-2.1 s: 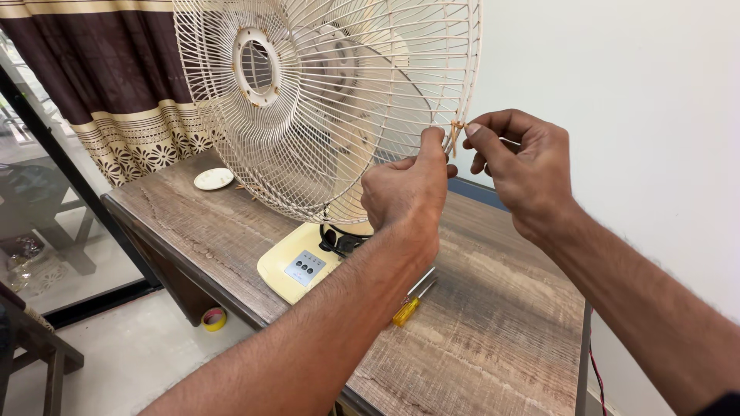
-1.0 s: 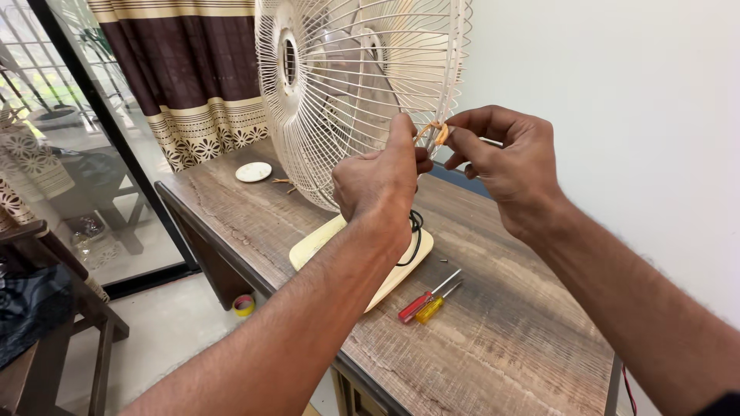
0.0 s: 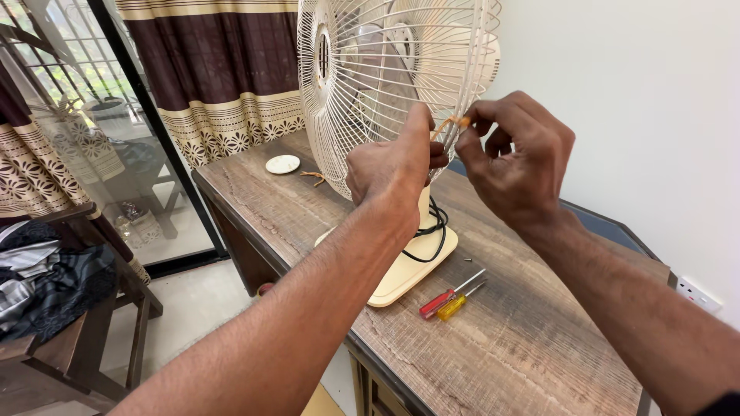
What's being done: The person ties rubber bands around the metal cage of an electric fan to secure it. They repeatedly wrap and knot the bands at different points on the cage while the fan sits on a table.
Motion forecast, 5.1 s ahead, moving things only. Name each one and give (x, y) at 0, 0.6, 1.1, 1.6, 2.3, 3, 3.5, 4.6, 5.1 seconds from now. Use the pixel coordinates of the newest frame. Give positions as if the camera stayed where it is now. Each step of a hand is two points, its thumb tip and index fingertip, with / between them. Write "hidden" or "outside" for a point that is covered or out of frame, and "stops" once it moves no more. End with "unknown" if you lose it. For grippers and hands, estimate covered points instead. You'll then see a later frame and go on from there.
orange rubber band: (456, 121) (472, 113) (465, 121) (459, 115) (446, 127) (444, 126) (452, 130) (468, 137) (456, 130)
left hand: (426, 115)/(433, 151) (429, 121)/(432, 150) (429, 125)/(433, 151) (432, 120)/(435, 147) (434, 124)/(436, 153) (432, 129)/(431, 148) (433, 134)/(431, 149) (459, 144)/(453, 142) (440, 144)/(439, 143)
right hand: (465, 123)/(468, 115) (477, 115)/(468, 116) (462, 127)/(463, 122) (484, 105)/(472, 108) (460, 117)/(454, 125) (452, 119)/(460, 125) (472, 115)/(467, 118) (477, 131)/(485, 125) (461, 124)/(468, 125)

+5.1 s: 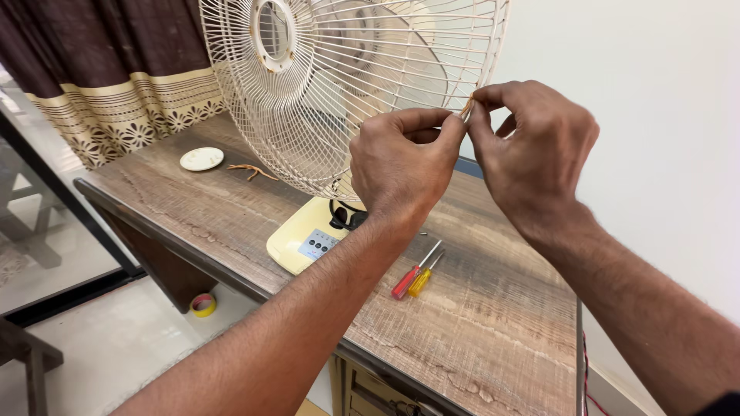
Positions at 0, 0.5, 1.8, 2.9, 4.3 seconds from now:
orange rubber band: (469, 106) (475, 99) (469, 99) (455, 96) (473, 92)
left hand: (457, 124)/(449, 123) (435, 112)/(433, 116) (422, 123)/(420, 127) (420, 122)/(416, 127) (416, 125)/(413, 128)
right hand: (472, 100)/(481, 100) (480, 100)/(488, 99) (468, 107)/(472, 115) (460, 98)/(465, 99) (464, 115)/(465, 107)

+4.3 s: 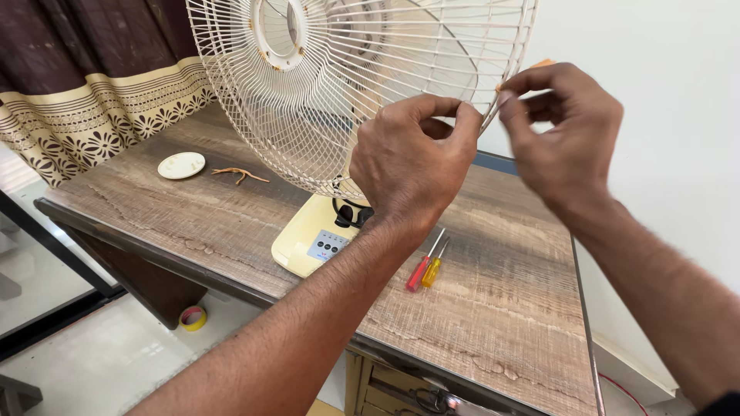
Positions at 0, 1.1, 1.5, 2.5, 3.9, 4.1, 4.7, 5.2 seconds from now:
left hand: (463, 113)/(455, 116) (497, 96)/(498, 78) (487, 86)/(491, 79) (499, 102)/(497, 82) (482, 96)/(491, 75) (484, 94)/(492, 76) (482, 97)/(490, 78) (483, 104)/(492, 82)
right hand: (510, 99)/(511, 91) (514, 94)/(514, 98) (516, 90)/(520, 102) (513, 110)/(517, 103) (503, 81)/(496, 102) (508, 82)/(502, 104) (511, 78)/(515, 94) (523, 78)/(547, 68)

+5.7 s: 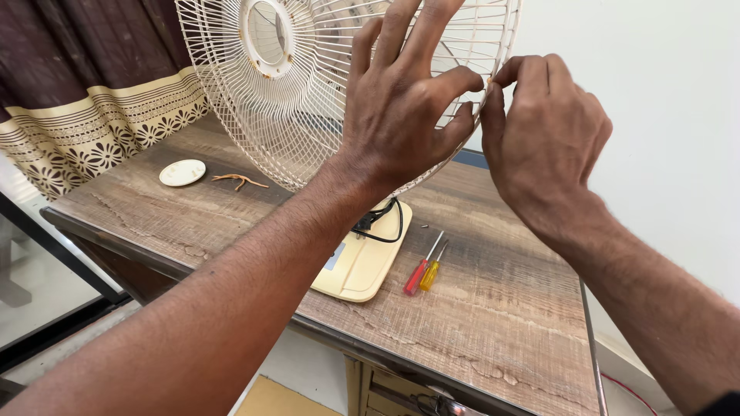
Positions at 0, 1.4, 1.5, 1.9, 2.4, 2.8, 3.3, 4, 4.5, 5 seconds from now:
orange rubber band: (491, 81) (501, 83) (498, 83) (490, 87) (475, 89) (482, 86) (497, 83) (488, 83) (494, 77) (491, 77)
left hand: (464, 104)/(465, 88) (461, 106)/(466, 83) (459, 106)/(465, 86) (453, 104)/(461, 85) (447, 103)/(453, 85) stops
right hand: (486, 86)/(513, 89) (507, 90)/(520, 74) (500, 93)/(518, 75) (498, 97)/(512, 83) (483, 90)/(496, 85) (491, 87)/(506, 80) (491, 82)/(515, 79) (511, 78)/(508, 101) (499, 92)/(494, 101) (491, 98)/(495, 98)

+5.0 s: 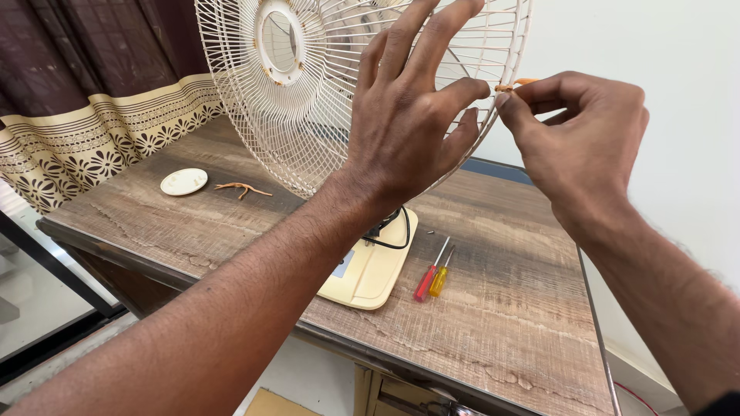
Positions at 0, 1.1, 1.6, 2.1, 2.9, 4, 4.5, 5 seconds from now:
orange rubber band: (512, 86) (511, 83) (512, 83) (513, 83) (501, 85) (500, 97) (497, 88) hidden
right hand: (512, 106)/(516, 106) (495, 98)/(509, 102) (499, 104)/(509, 98) (503, 85)/(529, 75) (514, 77)/(515, 74) (512, 81)/(521, 129) (511, 88)/(517, 88) (513, 80)/(537, 121)

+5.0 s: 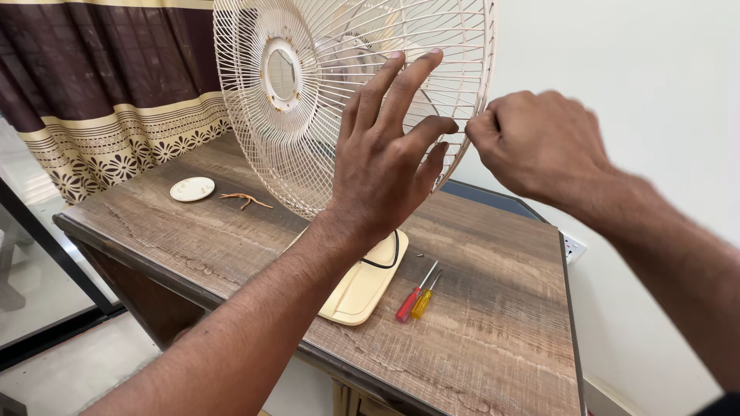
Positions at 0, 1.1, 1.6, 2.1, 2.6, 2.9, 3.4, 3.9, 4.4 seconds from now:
orange rubber band: hidden (466, 125) (484, 125) (480, 127) (470, 125) (470, 124) (456, 120) (457, 129) (470, 135)
left hand: (440, 144)/(441, 134) (463, 130)/(449, 124) (462, 127)/(451, 120) (455, 120)/(447, 122) (455, 116)/(444, 119) (446, 127)/(440, 123) (446, 129)/(437, 128) (446, 136)/(432, 134) (447, 139)/(432, 132)
right hand: (478, 122)/(501, 161) (467, 128)/(477, 125) (491, 119)/(493, 122) (484, 119)/(490, 108) (481, 127)/(497, 120) (463, 125)/(481, 127) (458, 131)/(447, 145) (468, 134)/(470, 123) (470, 139)/(483, 134)

